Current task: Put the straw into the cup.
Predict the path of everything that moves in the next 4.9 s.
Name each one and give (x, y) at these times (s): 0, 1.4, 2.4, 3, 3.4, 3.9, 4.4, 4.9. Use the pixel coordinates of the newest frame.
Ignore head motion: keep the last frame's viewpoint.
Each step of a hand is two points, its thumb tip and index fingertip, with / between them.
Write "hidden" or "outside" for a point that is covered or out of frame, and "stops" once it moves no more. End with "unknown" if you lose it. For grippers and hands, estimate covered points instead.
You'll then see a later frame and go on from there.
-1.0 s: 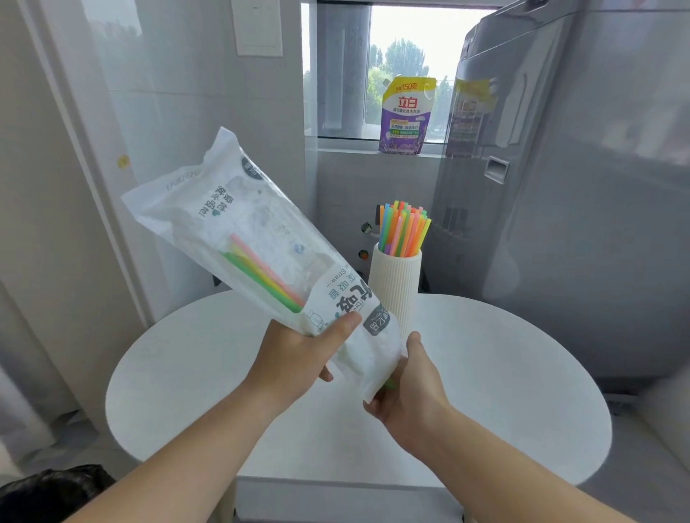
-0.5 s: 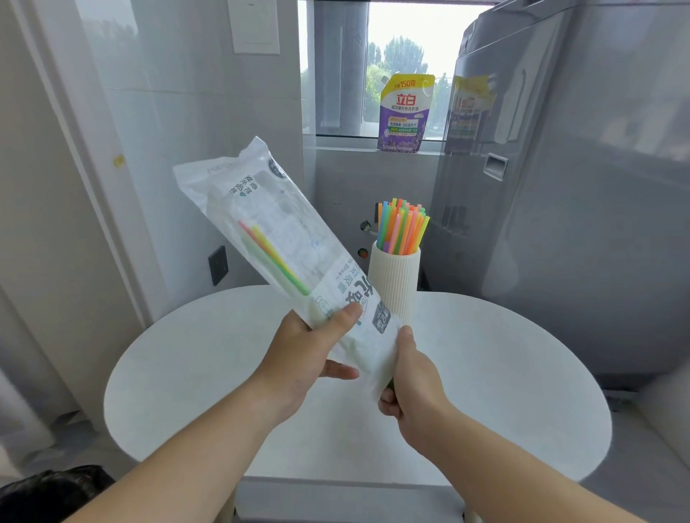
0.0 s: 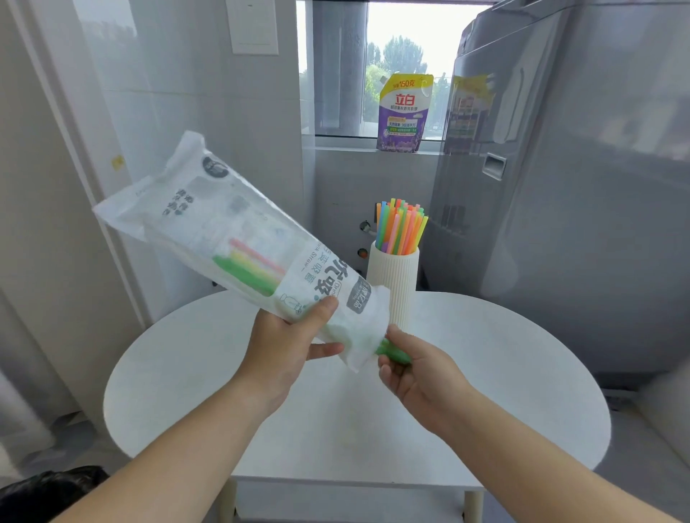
white plastic straw wrapper: (253, 248) (264, 303) (228, 306) (240, 307) (243, 306) stops
bunch of green, pink and yellow straws: (313, 307) (373, 315) (480, 220) (495, 173) (494, 169) (488, 167) stops
left hand: (331, 300)/(328, 280) (331, 297)/(329, 291) (288, 289)/(286, 289) (299, 295)/(298, 292) (303, 296)/(302, 293) stops
right hand: (383, 327)/(375, 338) (396, 292)/(381, 296) (498, 192)/(489, 207) (499, 137)/(501, 150) (495, 137)/(500, 145) (485, 139)/(488, 146) (487, 148)/(490, 157) (481, 140)/(486, 155)

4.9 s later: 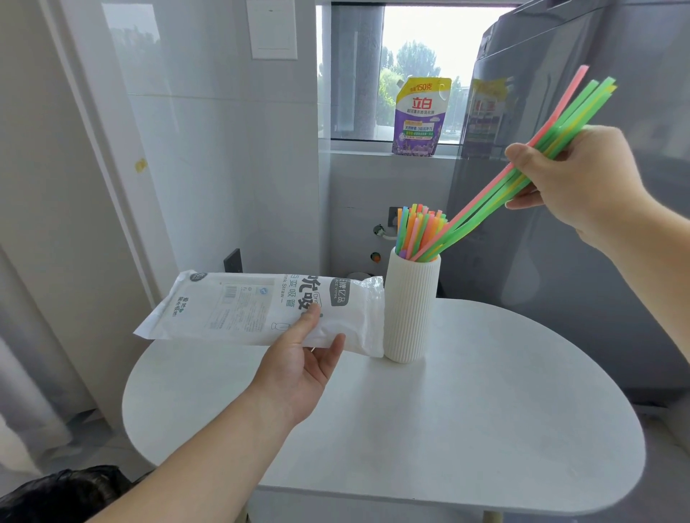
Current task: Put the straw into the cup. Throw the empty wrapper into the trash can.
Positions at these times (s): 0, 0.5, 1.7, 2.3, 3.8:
white plastic straw wrapper: (267, 311) (270, 311) (269, 310) (278, 307) outside
bunch of green, pink and yellow straws: (513, 176) (455, 178) (422, 236) hidden hidden
left hand: (326, 304)/(325, 298) (329, 307)/(326, 298) (328, 307)/(325, 299) (337, 312)/(335, 304) outside
right hand: (512, 145)/(516, 160) (441, 156)/(451, 162) (424, 178)/(420, 168) (403, 228)/(406, 200) outside

